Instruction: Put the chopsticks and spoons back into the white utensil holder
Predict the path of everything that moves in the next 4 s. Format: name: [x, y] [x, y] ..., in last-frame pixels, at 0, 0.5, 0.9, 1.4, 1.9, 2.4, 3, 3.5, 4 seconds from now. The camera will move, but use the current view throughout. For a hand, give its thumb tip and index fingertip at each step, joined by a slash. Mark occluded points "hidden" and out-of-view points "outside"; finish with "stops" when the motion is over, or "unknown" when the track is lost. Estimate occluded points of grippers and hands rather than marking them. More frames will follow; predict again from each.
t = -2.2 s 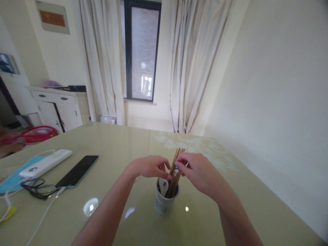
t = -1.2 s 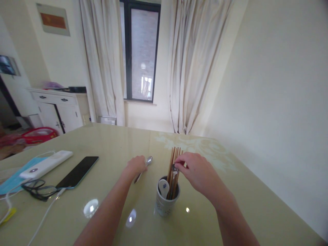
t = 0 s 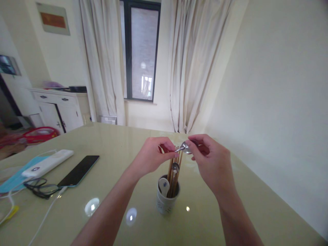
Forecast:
white utensil holder: [168, 198] [168, 198] [168, 198] [168, 198] [168, 198] [168, 198] [168, 198] [173, 194] [193, 178]
small metal spoon: [175, 174] [175, 174] [175, 174] [175, 174] [175, 174] [175, 174] [175, 174] [175, 175] [197, 162]
large metal spoon: [177, 150] [185, 158] [181, 175] [178, 178] [176, 181] [176, 181] [176, 181] [179, 179] [201, 166]
white ceramic spoon: [164, 186] [164, 186] [164, 186] [164, 186] [164, 186] [164, 186] [164, 186] [168, 185] [191, 168]
bunch of wooden chopsticks: [174, 172] [174, 172] [174, 171] [174, 171] [173, 171] [171, 170] [171, 170] [174, 168] [197, 157]
left hand: [179, 154]/[175, 153] [172, 153]/[172, 156] [175, 163]/[178, 164] [176, 164]/[178, 166] [174, 163]/[176, 165] [174, 150]/[174, 155] [157, 176]/[160, 162] [164, 176]/[168, 165] [160, 169]/[163, 167]
right hand: [188, 140]/[187, 140] [198, 142]/[194, 143] [186, 158]/[182, 166] [183, 164]/[181, 171] [181, 170]/[181, 174] [184, 161]/[188, 163] [185, 173]/[183, 184] [161, 205]/[170, 171] [188, 177]/[194, 166]

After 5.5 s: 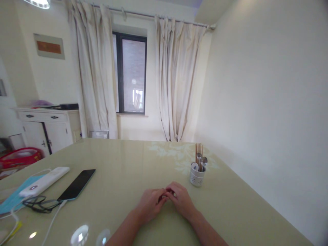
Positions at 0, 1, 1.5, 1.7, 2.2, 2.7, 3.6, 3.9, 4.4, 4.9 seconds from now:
white utensil holder: [197, 176] [198, 175] [177, 179] [163, 183] [148, 189] [148, 191] stops
small metal spoon: [199, 162] [199, 162] [178, 165] [164, 167] [150, 171] [149, 173] [142, 178] stops
large metal spoon: [203, 165] [203, 166] [182, 169] [169, 170] [154, 175] [154, 176] [150, 173] stops
white ceramic spoon: [195, 167] [195, 168] [174, 171] [160, 175] [145, 182] [144, 185] [147, 180] stops
bunch of wooden chopsticks: [199, 157] [199, 158] [179, 160] [165, 162] [150, 166] [150, 167] [144, 157] [118, 145] [124, 173] [129, 182]
left hand: [168, 197]/[167, 200] [153, 186]/[159, 172] [154, 179]/[155, 170] [149, 172]/[151, 168] [145, 166]/[147, 165] [148, 162]/[151, 165] [143, 137]/[146, 141] [109, 127]/[113, 126] [126, 152]/[126, 152] [138, 161]/[136, 161]
right hand: [163, 191]/[166, 194] [191, 171]/[207, 168] [174, 179]/[180, 170] [160, 184]/[166, 172] [144, 195]/[150, 178] [144, 199]/[150, 179] stops

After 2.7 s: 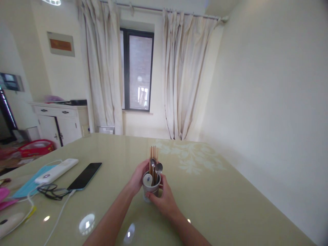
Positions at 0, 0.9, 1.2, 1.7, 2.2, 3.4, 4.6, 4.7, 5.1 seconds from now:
small metal spoon: [153, 169] [146, 173] [146, 173] [146, 173] [146, 173] [146, 173] [146, 173] [146, 173] [146, 160]
bunch of wooden chopsticks: [154, 164] [149, 153] [124, 140] [128, 167] [133, 177] [138, 178] [141, 175] stops
left hand: [152, 159]/[155, 161] [148, 134]/[151, 137] [115, 122]/[119, 122] [131, 148]/[131, 148] [143, 157]/[140, 157] [142, 178]/[144, 172] [140, 174]/[144, 171] [141, 163]/[144, 167] [145, 143]/[143, 147]

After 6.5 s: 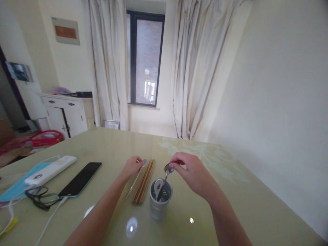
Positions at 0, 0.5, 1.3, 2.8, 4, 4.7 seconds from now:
white utensil holder: [160, 200] [160, 200] [160, 200] [158, 199] [172, 198] [174, 202]
small metal spoon: [136, 179] [137, 182] [144, 185] stops
large metal spoon: [165, 179] [163, 165] [132, 171] [139, 186] stops
white ceramic spoon: [158, 188] [158, 188] [159, 189] [132, 164] [146, 176] [136, 180]
left hand: [146, 162]/[142, 165] [143, 162]/[141, 166] [143, 157]/[141, 159] [133, 161]/[131, 162] [147, 173]/[146, 171] [164, 182]/[161, 183]
right hand: [171, 164]/[170, 168] [175, 151]/[171, 152] [159, 179]/[159, 176] [147, 207]/[153, 176] [163, 204]/[167, 181] [166, 208]/[171, 185]

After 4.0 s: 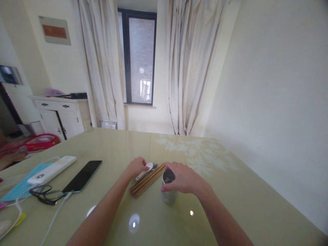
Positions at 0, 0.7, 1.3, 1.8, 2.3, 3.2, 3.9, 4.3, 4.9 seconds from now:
white ceramic spoon: [145, 170] [136, 174] stops
wooden chopstick: hidden hidden [153, 183] [179, 157] [181, 164] [174, 168] stops
wooden chopstick: hidden hidden hidden hidden hidden [161, 152] [182, 160] [177, 166] [175, 167]
left hand: [146, 168]/[145, 166] [162, 174]/[159, 176] [160, 170]/[156, 172] [175, 153]/[172, 157] [159, 172]/[158, 173] [165, 155]/[162, 158] [160, 168]/[159, 171] [160, 174]/[158, 172] [159, 172]/[157, 173]
right hand: [161, 192]/[165, 173] [164, 195]/[168, 176] [175, 158]/[179, 155] [189, 143]/[183, 146] [182, 151]/[182, 150] [180, 148]/[181, 158] [188, 142]/[183, 142] [177, 154]/[176, 161] [174, 157]/[175, 165]

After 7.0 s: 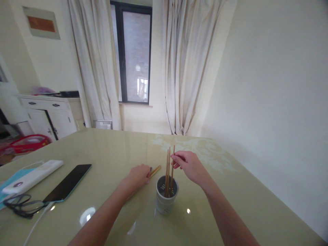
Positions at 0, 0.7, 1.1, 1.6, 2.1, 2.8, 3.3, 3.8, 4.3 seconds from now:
wooden chopstick: hidden [150, 165] [177, 160] [174, 169] [172, 171] hidden hidden hidden hidden
wooden chopstick: hidden hidden hidden hidden hidden [161, 171] [179, 165] [175, 170] [173, 174]
wooden chopstick: hidden hidden hidden hidden hidden hidden [151, 173] [145, 179] [170, 160]
left hand: [146, 180]/[147, 179] [157, 158]/[154, 161] [160, 159]/[157, 165] [145, 179]/[146, 177] [146, 178]/[147, 178] [162, 168]/[166, 169] [145, 175]/[145, 177] [144, 176]/[144, 177] [164, 163]/[163, 167]
right hand: [173, 156]/[172, 164] [174, 147]/[173, 149] [182, 143]/[182, 151] [173, 156]/[174, 165] [171, 159]/[174, 167] [170, 150]/[167, 153] [179, 148]/[178, 154] [173, 159]/[175, 164] [176, 148]/[173, 149]

